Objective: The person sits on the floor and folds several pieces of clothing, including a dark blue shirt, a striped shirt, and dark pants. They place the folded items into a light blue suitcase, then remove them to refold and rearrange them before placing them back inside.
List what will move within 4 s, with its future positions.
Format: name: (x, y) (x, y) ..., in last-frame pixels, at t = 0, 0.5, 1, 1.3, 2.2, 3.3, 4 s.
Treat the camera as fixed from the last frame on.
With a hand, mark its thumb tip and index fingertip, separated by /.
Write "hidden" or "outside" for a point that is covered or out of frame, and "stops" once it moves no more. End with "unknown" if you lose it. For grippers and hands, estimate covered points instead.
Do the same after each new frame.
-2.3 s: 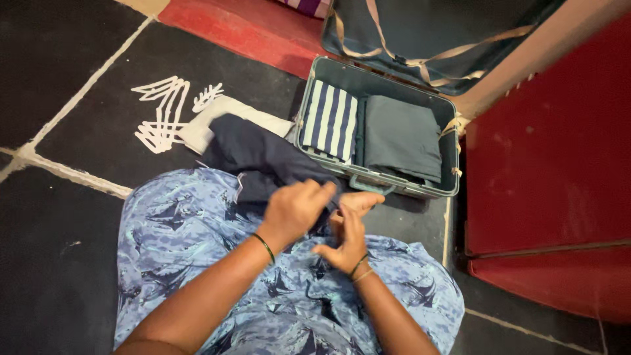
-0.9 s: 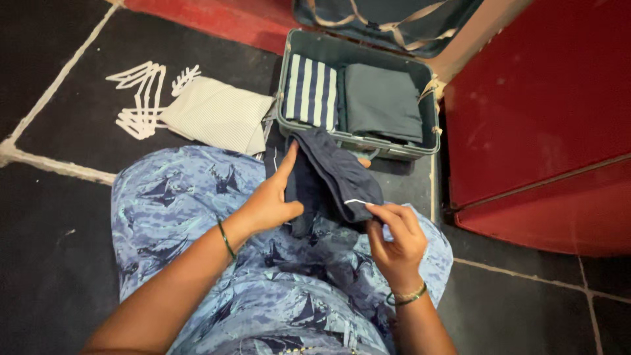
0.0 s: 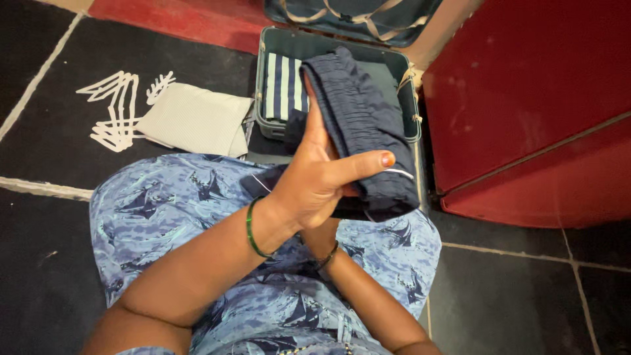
navy shorts with white piping: (360, 133) (280, 97) (251, 163) (236, 194) (219, 185) (278, 186) (279, 179)
left hand: (381, 161)/(325, 67) (253, 99)/(219, 12) (171, 206)/(156, 135) (159, 243)/(138, 178) (159, 236)/(144, 167) (305, 233)/(302, 188) (263, 212)/(251, 157)
right hand: (290, 202)/(310, 182) (390, 183)/(386, 159) (373, 220)/(356, 202) (327, 228)/(329, 222) (312, 170)/(300, 160) (292, 227)/(289, 194) (325, 201)/(336, 166)

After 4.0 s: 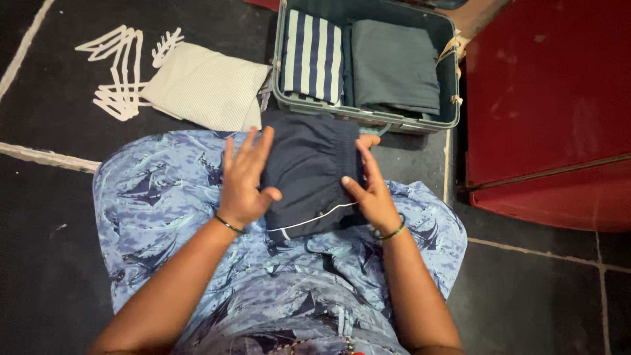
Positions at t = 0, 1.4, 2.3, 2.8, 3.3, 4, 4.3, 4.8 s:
navy shorts with white piping: (310, 176) (337, 38) (315, 54) stops
white pinstriped shirt: (207, 87) (207, 87) (202, 89) (196, 95) (277, 128) (325, 205) (323, 204) (327, 200)
left hand: (280, 196)/(266, 134) (256, 101)/(253, 95) (210, 94)/(190, 106) (198, 99)/(200, 80) (327, 177)/(329, 181) (269, 163)/(272, 153) (267, 162)/(270, 154) (290, 174)/(287, 162)
right hand: (344, 182)/(357, 144) (378, 43)/(390, 6) (353, 164)/(353, 161) (351, 160)/(350, 155) (376, 147)/(373, 142) (317, 173)/(318, 151) (307, 179)/(306, 163) (323, 166)/(332, 166)

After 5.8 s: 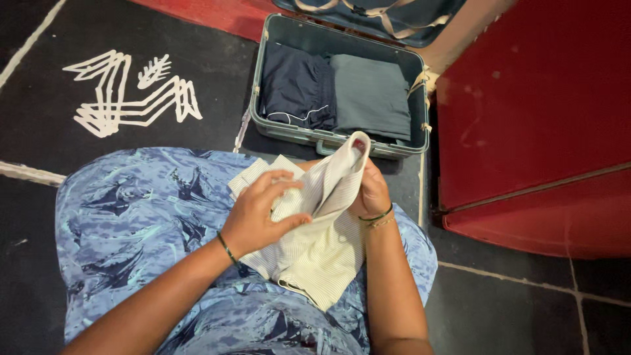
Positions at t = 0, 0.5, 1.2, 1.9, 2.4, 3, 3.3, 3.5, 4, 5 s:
white pinstriped shirt: (311, 229) (308, 226) (301, 223) (304, 231) (316, 232) (323, 225) (324, 226) (331, 223) (387, 253) (361, 241)
left hand: (308, 222)/(300, 185) (295, 169)/(295, 149) (299, 176)/(296, 149) (312, 185)/(316, 165) (323, 193)/(325, 164) (307, 209)/(296, 206) (304, 209)/(304, 192) (299, 256)/(306, 240) (300, 280)/(294, 272) (302, 178)/(293, 176)
right hand: (353, 168)/(343, 153) (339, 172)/(343, 160) (344, 171)/(348, 164) (322, 184)/(323, 173) (343, 190)/(338, 152) (399, 169)/(395, 154) (404, 171)/(400, 156) (430, 174)/(417, 157) (598, 280)/(570, 260) (384, 237)/(379, 230)

